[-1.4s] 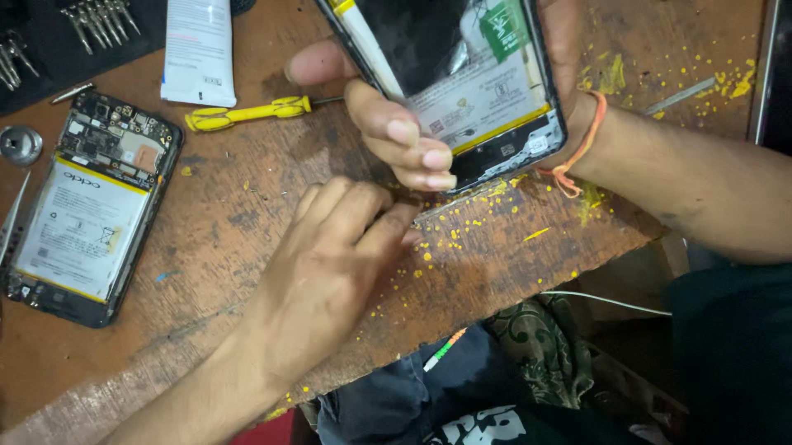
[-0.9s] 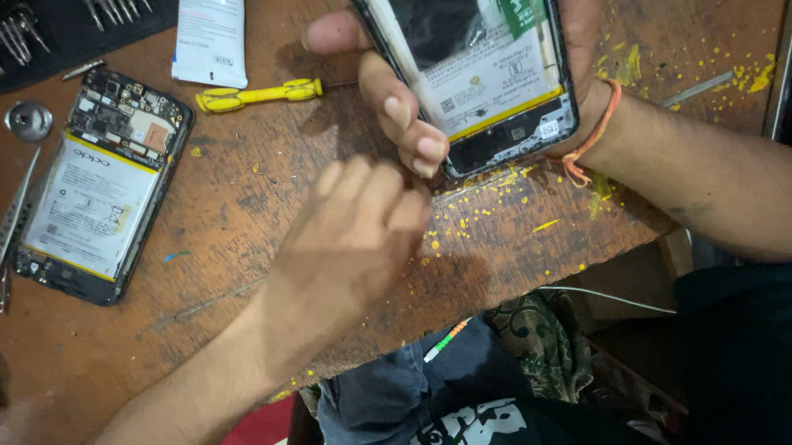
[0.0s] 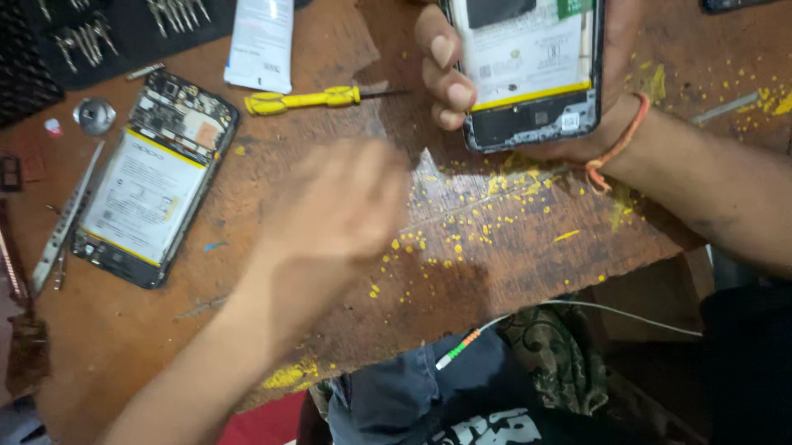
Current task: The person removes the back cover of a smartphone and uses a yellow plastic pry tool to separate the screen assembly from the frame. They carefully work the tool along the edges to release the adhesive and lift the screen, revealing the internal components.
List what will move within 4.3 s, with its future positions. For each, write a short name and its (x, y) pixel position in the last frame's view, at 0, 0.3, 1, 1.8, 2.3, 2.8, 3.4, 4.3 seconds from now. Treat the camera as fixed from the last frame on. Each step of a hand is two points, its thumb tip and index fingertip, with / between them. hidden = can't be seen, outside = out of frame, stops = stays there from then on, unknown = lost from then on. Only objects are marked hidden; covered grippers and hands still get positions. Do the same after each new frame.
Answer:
black smartphone with green battery tab: (530, 35) (486, 66) (457, 81) (449, 82) (474, 59) (469, 81) (457, 80) (473, 81)
yellow screwdriver: (309, 99) (309, 99) (309, 99) (309, 99) (309, 99) (309, 99) (309, 99) (220, 54)
left hand: (391, 211)/(401, 174) (339, 201)/(349, 141) (432, 243)/(451, 201) (465, 266)/(447, 244) (324, 183)/(307, 165) (326, 143)/(298, 131) (143, 7)/(116, 18) (216, 130)/(254, 46)
right hand: outside/(447, 50) outside/(406, 78) outside/(388, 94) outside/(360, 111) outside/(376, 120) (574, 4)/(381, 157) (544, 16)/(368, 147) outside/(373, 133)

